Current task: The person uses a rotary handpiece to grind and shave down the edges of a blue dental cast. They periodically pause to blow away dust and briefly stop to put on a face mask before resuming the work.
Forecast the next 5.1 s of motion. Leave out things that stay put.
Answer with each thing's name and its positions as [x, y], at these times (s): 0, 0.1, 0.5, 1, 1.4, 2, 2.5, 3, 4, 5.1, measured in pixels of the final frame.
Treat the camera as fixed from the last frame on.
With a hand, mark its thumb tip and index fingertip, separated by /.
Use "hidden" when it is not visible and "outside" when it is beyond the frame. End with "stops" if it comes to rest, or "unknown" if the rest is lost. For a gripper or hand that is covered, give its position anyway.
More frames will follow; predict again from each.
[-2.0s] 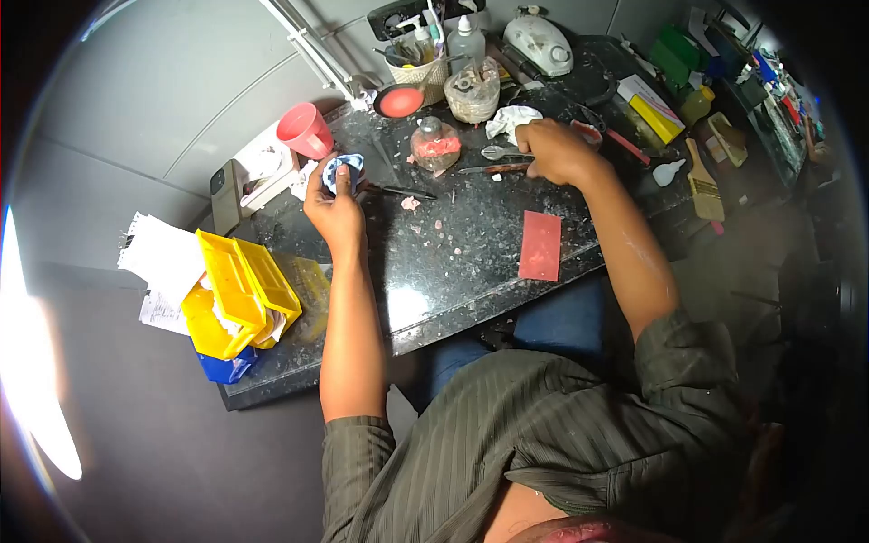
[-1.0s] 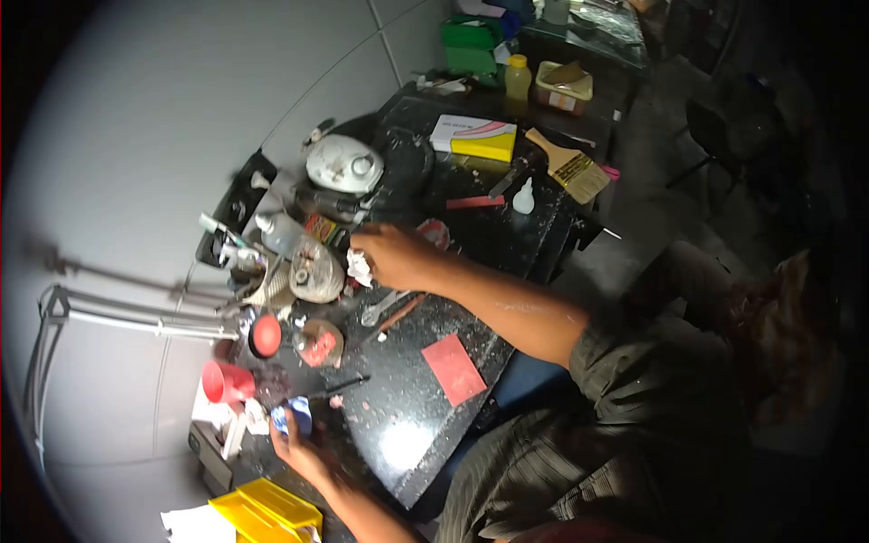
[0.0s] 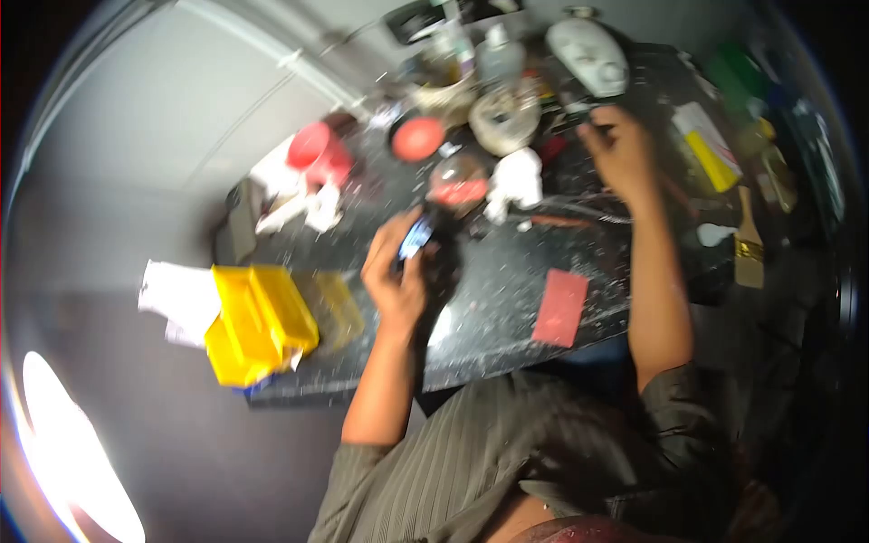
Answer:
blue dental cast: [415, 239] [411, 240] [402, 241] [441, 283] [440, 272] [410, 280] [409, 279] [398, 272] [400, 278] [380, 271]
grey rotary handpiece: [569, 92] [569, 92] [560, 69] [507, 189] [463, 235] [415, 221] [596, 106] [615, 110] [641, 86] [655, 100]
left hand: [418, 243]/[416, 217] [413, 245]/[411, 218] [405, 245]/[403, 218] [452, 301]/[454, 271] [448, 276]/[447, 252] [426, 286]/[413, 257] [412, 284]/[389, 253] [400, 275]/[378, 243] [395, 279]/[402, 249] [367, 269]/[380, 241]
right hand: [581, 127]/[594, 116] [577, 105]/[591, 95] [558, 79]/[584, 80] [572, 193]/[547, 156] [504, 228]/[493, 204] [452, 191]/[448, 147] [610, 68]/[568, 61] [605, 72]/[573, 61] [653, 65]/[624, 59] [680, 72]/[628, 65]

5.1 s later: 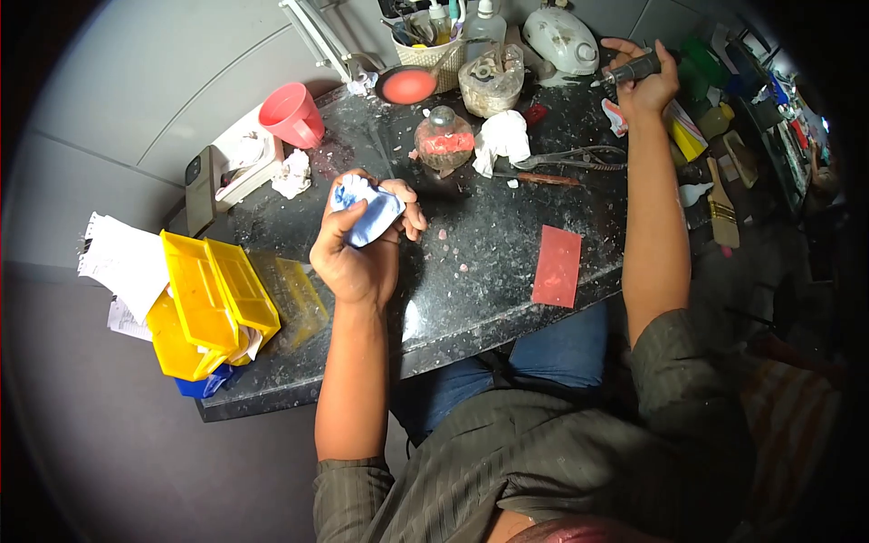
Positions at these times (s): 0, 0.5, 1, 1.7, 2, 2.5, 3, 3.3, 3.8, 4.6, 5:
blue dental cast: [368, 210] [361, 192] [386, 193] [367, 194] [356, 195] [345, 194] [315, 202] [311, 194] [311, 192] [368, 200] [398, 191]
grey rotary handpiece: [633, 69] [612, 38] [621, 25] [627, 31] [625, 34] [616, 36] [604, 39] [585, 30] [603, 42] [614, 72] [553, 128]
left hand: [354, 204]/[369, 177] [288, 183]/[376, 164] [304, 189]/[404, 161] [288, 187]/[388, 164] [278, 190]/[376, 165] [286, 181]/[356, 150] [288, 187]/[311, 169] [291, 181]/[308, 161] [293, 178]/[303, 160] [331, 186]/[373, 174] [327, 175]/[412, 174]
right hand: [654, 47]/[607, 41] [660, 32]/[595, 22] [673, 41]/[608, 17] [669, 39]/[609, 20] [657, 34]/[600, 22] [640, 18]/[584, 18] [586, 47]/[568, 73] [574, 33]/[552, 62] [593, 45]/[570, 72] [623, 48]/[559, 36] [477, 133]/[489, 135]

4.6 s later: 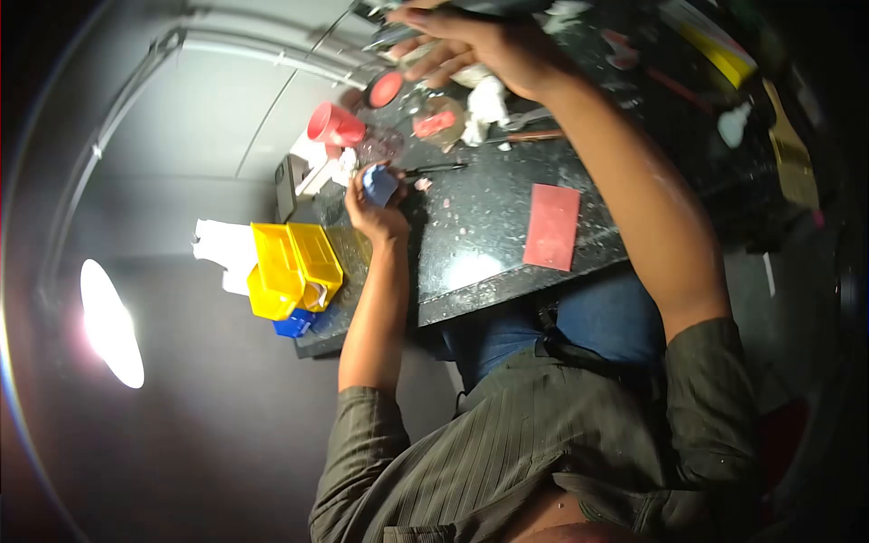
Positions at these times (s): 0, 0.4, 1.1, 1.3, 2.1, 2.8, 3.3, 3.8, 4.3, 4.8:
blue dental cast: [379, 185] [386, 176] [386, 181] [395, 177] stops
grey rotary handpiece: [462, 16] [438, 100] [422, 148] [432, 152] [439, 152] [441, 152] [441, 152] [440, 152] [434, 136] [436, 151]
left hand: [344, 181]/[381, 163] [329, 178]/[403, 159] [335, 177]/[414, 166] [345, 169]/[417, 173] [341, 167]/[414, 171] [335, 175]/[412, 156] stops
right hand: [415, 1]/[399, 20] [389, 127]/[404, 124] [387, 162]/[390, 156] [394, 169]/[396, 162] [392, 169]/[399, 164] [392, 168]/[395, 161] [390, 167]/[396, 162] [393, 172]/[396, 166] [390, 153]/[394, 154] [391, 168]/[390, 165]

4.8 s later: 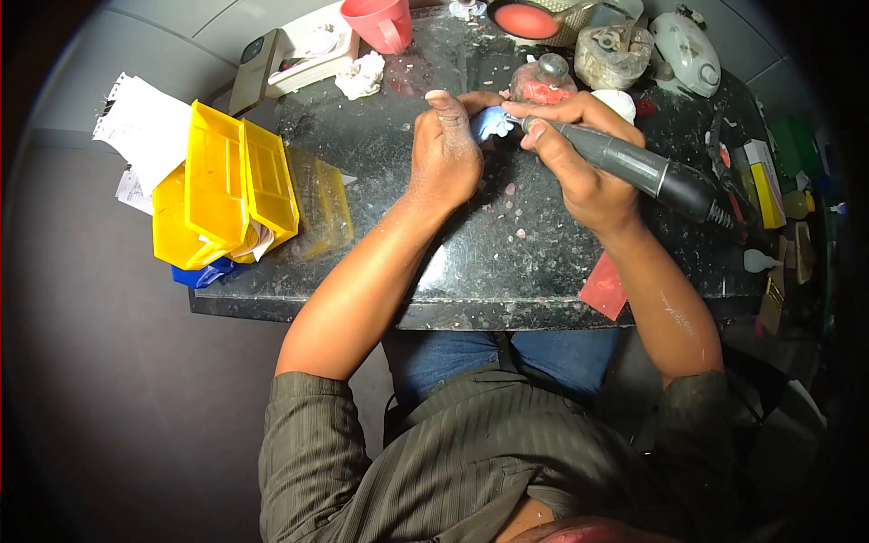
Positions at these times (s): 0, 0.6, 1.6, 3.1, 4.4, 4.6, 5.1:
left hand: [434, 84]/[502, 107] [438, 87]/[501, 110] [422, 85]/[500, 116] stops

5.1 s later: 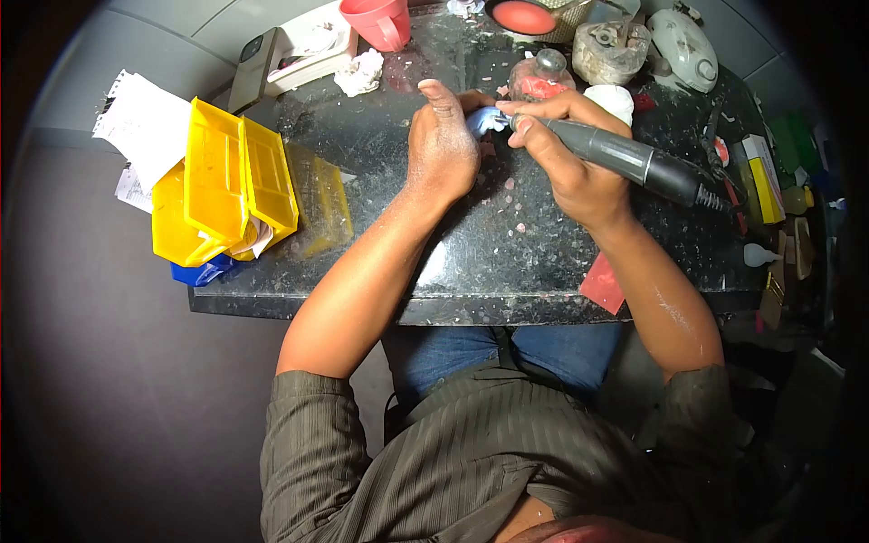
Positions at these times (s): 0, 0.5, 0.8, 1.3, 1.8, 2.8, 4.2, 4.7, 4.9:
blue dental cast: [485, 121] [486, 121] [486, 121] [486, 121] [485, 120] [487, 121] [486, 121] [474, 149] [473, 153]
grey rotary handpiece: [614, 153] [613, 153] [615, 152] [621, 147] [620, 145] [619, 142] [619, 143] [608, 132] [605, 131]
left hand: [418, 78]/[495, 111] [422, 78]/[495, 112] [417, 80]/[495, 109] [416, 79]/[497, 112] [414, 79]/[495, 111] [414, 78]/[497, 114] [418, 75]/[499, 110] [382, 61]/[500, 150] [387, 61]/[499, 155]

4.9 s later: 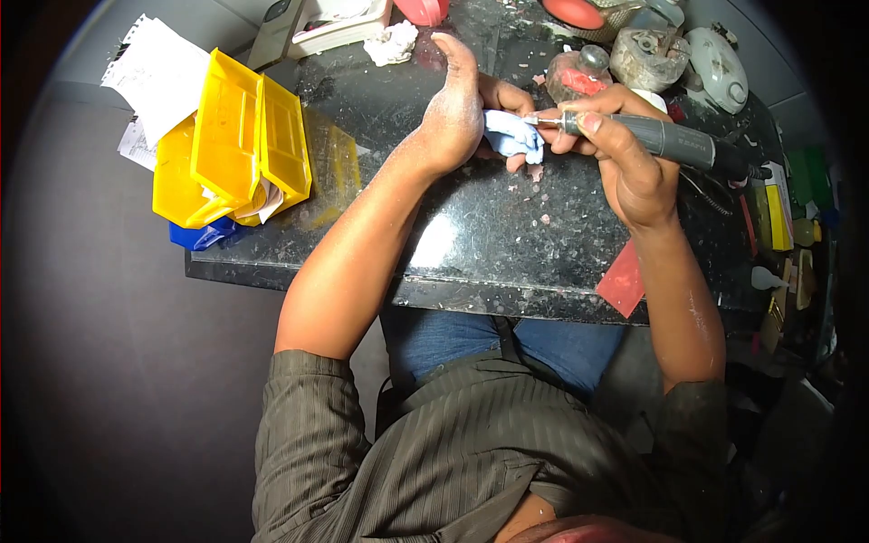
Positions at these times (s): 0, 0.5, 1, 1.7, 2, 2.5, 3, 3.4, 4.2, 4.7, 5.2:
blue dental cast: [513, 136] [512, 137] [513, 136] [513, 135] [519, 97] [523, 96] [516, 100] [517, 103] [519, 99] [519, 105] [530, 87]
grey rotary handpiece: [650, 136] [646, 135] [646, 135] [650, 137] [673, 129] [682, 146] [668, 145] [664, 146] [655, 147] [657, 144] [664, 145]
left hand: [440, 27]/[534, 143] [440, 32]/[530, 145] [435, 31]/[529, 141] [435, 31]/[531, 139] [440, 31]/[545, 97] [465, 39]/[551, 92] [433, 26]/[557, 95] [437, 26]/[558, 98] [448, 27]/[560, 92] [478, 38]/[557, 103] [506, 49]/[532, 73]
right hand: [591, 117]/[569, 120] [586, 118]/[560, 117] [586, 118]/[560, 118] [586, 118]/[563, 118] [613, 84]/[604, 70] [613, 93]/[610, 89] [609, 87]/[599, 68] [604, 91]/[596, 70] [588, 99]/[584, 75] [594, 92]/[587, 70] [604, 89]/[598, 69]

